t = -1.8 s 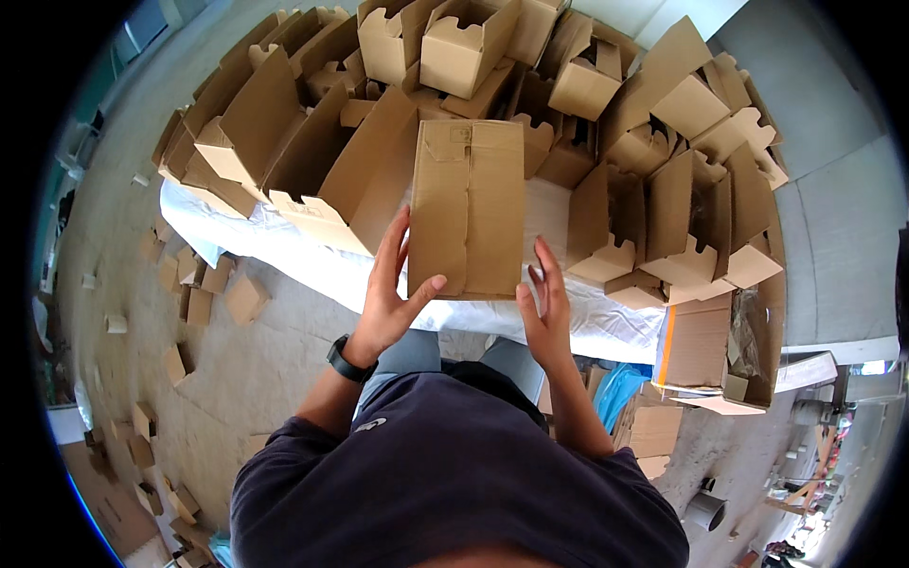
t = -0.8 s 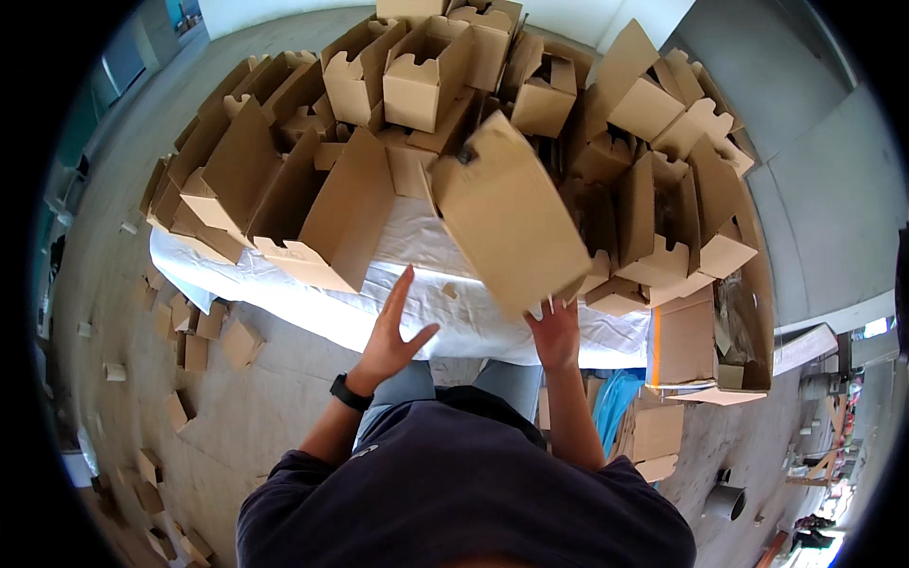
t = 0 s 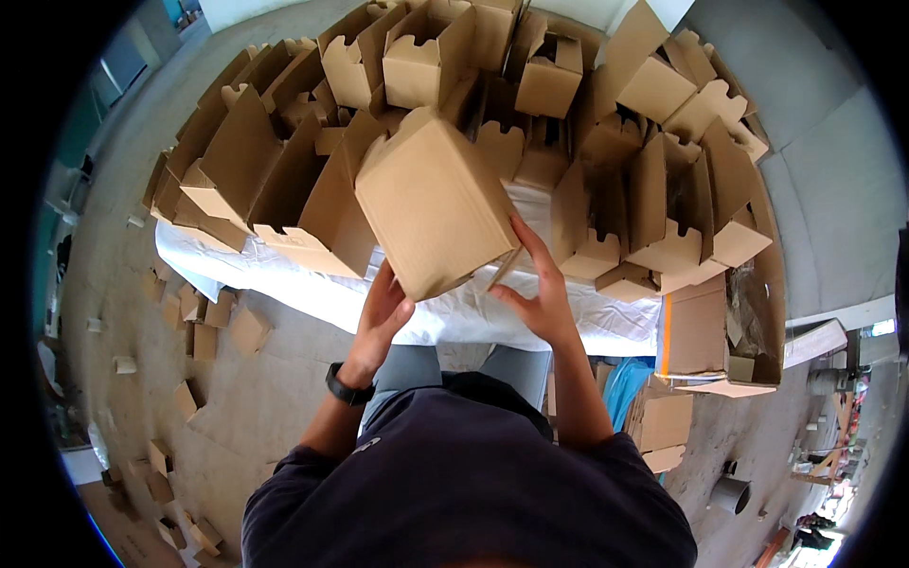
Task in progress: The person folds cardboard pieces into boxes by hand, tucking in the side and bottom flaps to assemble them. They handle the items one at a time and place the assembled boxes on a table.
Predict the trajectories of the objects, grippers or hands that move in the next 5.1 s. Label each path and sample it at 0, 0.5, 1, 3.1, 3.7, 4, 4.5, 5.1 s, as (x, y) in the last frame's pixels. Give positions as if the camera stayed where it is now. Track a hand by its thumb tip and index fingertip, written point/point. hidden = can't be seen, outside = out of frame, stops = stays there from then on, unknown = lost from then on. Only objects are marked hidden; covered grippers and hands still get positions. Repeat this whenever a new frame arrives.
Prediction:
brown cardboard box with tabbed flaps: (436, 203) (482, 263) (474, 252) (453, 224) (446, 234) (447, 229) (465, 271) (467, 269)
left hand: (413, 302)/(403, 247) (460, 290)/(421, 224) (428, 248)/(414, 212) (388, 274)/(401, 254) (377, 285)/(371, 264) (372, 293)/(371, 273) (358, 295)/(380, 267) (372, 311)/(384, 263)
right hand: (489, 285)/(515, 220) (510, 262)/(549, 219) (496, 244)/(542, 204) (501, 325)/(500, 269) (514, 304)/(540, 259) (518, 269)/(543, 217) (510, 363)/(540, 312) (576, 307)/(567, 274)

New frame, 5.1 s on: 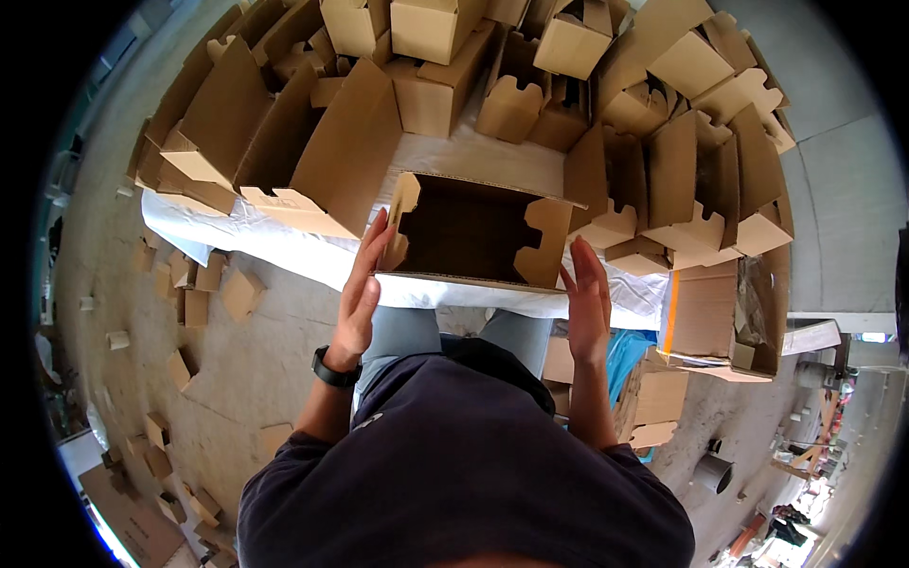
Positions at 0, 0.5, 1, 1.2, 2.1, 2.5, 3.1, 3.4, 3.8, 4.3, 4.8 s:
brown cardboard box with tabbed flaps: (477, 234) (475, 244) (474, 238) (474, 233) (496, 204) (487, 188) (474, 214) (468, 209) (468, 203) (466, 213) (468, 214)
left hand: (373, 281)/(386, 226) (393, 295)/(413, 278) (393, 289)/(367, 215) (417, 295)/(389, 233) (412, 275)/(404, 238) (415, 267)/(394, 211) (421, 239)/(383, 185) (414, 235)/(377, 184) (415, 229)/(375, 175) (415, 244)/(380, 170) (411, 244)/(380, 175)
right hand: (591, 281)/(582, 245) (580, 287)/(553, 272) (565, 291)/(575, 250) (527, 302)/(541, 256) (532, 290)/(552, 257) (552, 284)/(590, 235) (553, 263)/(582, 219) (552, 251)/(591, 202) (541, 245)/(546, 207) (535, 261)/(543, 219) (528, 260)/(541, 214)

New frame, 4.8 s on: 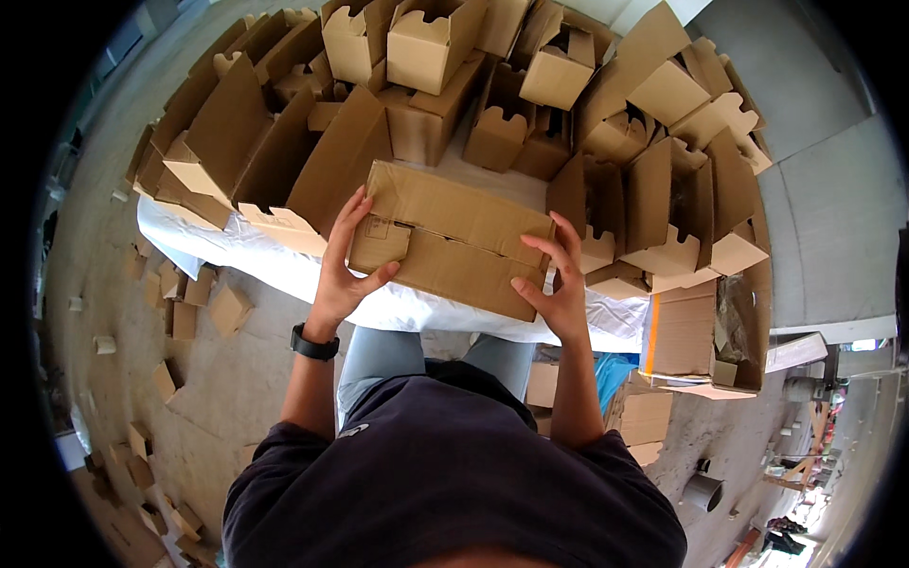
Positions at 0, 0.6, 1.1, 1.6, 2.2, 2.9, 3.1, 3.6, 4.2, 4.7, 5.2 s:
brown cardboard box with tabbed flaps: (453, 239) (453, 242) (452, 238) (454, 238) (467, 183) (473, 159) (451, 195) (456, 261) (454, 254) (468, 263) (467, 258)
left hand: (399, 266)/(371, 199) (396, 267)/(365, 204) (400, 267)/(358, 196) (389, 260)/(360, 207) (381, 256)/(355, 207) (367, 278)/(350, 204) (388, 263)/(375, 226) (387, 301)/(375, 274) (385, 312)/(359, 251) (402, 330)/(368, 266) (401, 331)/(374, 272)
right hand: (509, 283)/(522, 240) (516, 299)/(521, 247) (513, 296)/(531, 234) (540, 281)/(557, 239) (557, 287)/(590, 226) (549, 274)/(568, 230) (509, 276)/(524, 247) (498, 317)/(516, 290) (514, 327)/(540, 270) (567, 304)/(556, 257) (547, 286)/(551, 251)

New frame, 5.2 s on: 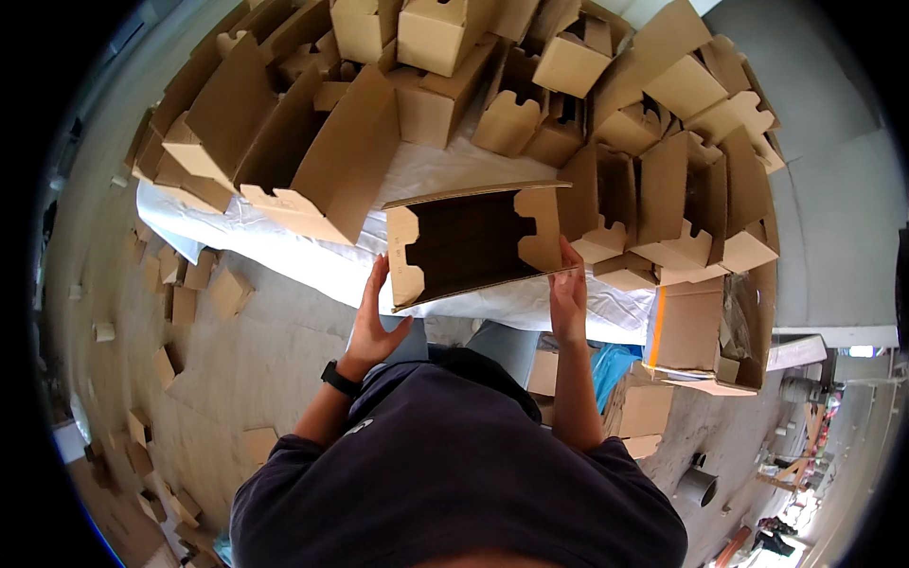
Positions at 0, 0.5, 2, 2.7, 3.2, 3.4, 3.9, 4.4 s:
brown cardboard box with tabbed flaps: (476, 244) (472, 239) (545, 354) (453, 480) (458, 448) (489, 464) (485, 461) (482, 458)
left hand: (405, 318)/(379, 256) (415, 319)/(386, 257) (495, 320)/(515, 289) (516, 405)/(535, 401) (493, 380)/(507, 375) (480, 375)/(494, 370) (466, 377)/(479, 369) (471, 385)/(484, 377)
right hand: (556, 275)/(560, 240) (560, 277)/(565, 238) (529, 481)/(545, 483) (430, 513)/(428, 512) (441, 472)/(438, 477) (461, 477)/(457, 479) (456, 469)/(463, 472) (393, 482)/(400, 483)

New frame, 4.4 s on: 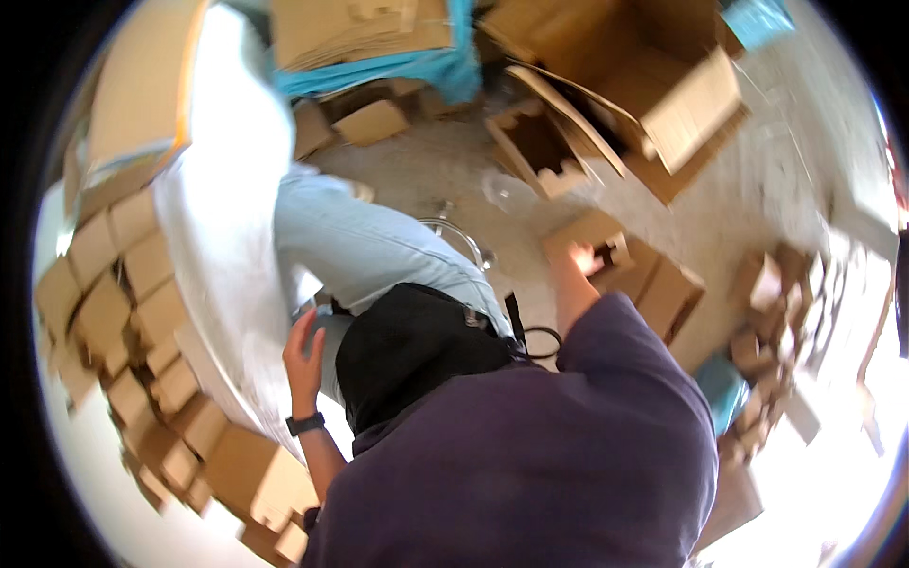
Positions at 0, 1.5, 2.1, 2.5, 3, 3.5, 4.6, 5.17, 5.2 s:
brown cardboard box with tabbed flaps: (587, 244) (291, 265) (203, 363) (215, 392) (203, 428) (197, 426) (197, 457) (188, 444) (187, 443)
left hand: (316, 322)/(309, 302) (334, 322)/(320, 316) (249, 355)/(230, 360) (442, 404)/(432, 412) (248, 417)/(247, 428) (238, 452)/(243, 440) (226, 437)/(219, 466) (205, 432)/(206, 451) (206, 432)/(206, 451)
right hand: (582, 269)/(586, 255) (313, 251)/(308, 256) (153, 329)/(156, 350) (163, 339)/(161, 357) (155, 358)/(140, 368) (222, 325)/(184, 323) (188, 375)/(147, 374) (202, 378)/(151, 368) (201, 378)/(151, 369)

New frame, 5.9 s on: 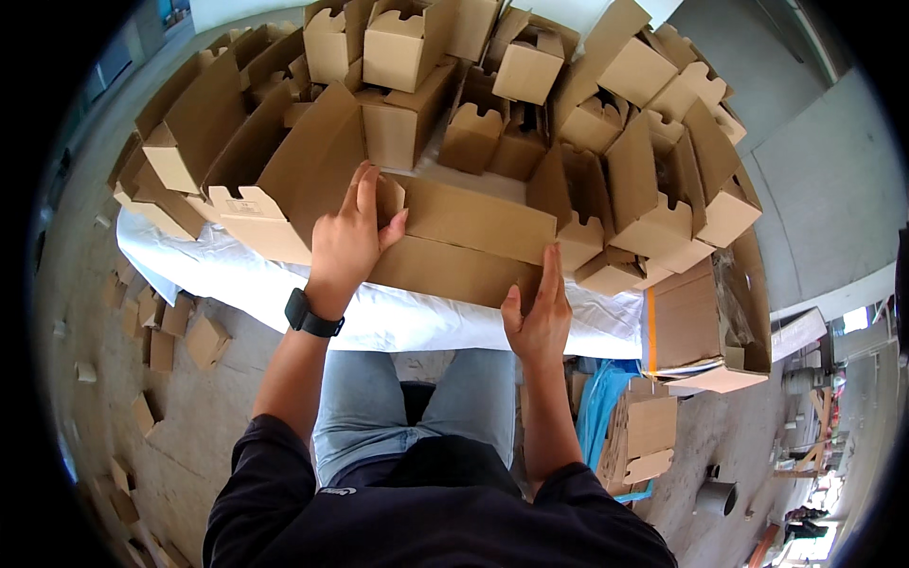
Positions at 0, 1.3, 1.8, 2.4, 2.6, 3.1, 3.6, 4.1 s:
brown cardboard box with tabbed flaps: (460, 241) (460, 244) (466, 245) (447, 229) (414, 236) (424, 253) (435, 249) (438, 252)
left hand: (396, 210)/(370, 168) (389, 211)/(361, 173) (356, 200)/(354, 202) (317, 297)/(311, 263) (327, 337)/(320, 295) (358, 376)/(346, 325) (407, 359)/(362, 290) (378, 344)/(369, 298)
right hand: (507, 287)/(554, 246) (581, 296)/(573, 277) (606, 294)/(591, 281) (602, 328)/(589, 303) (560, 314)/(546, 299) (479, 324)/(509, 273) (495, 341)/(527, 280) (530, 317)/(539, 284)

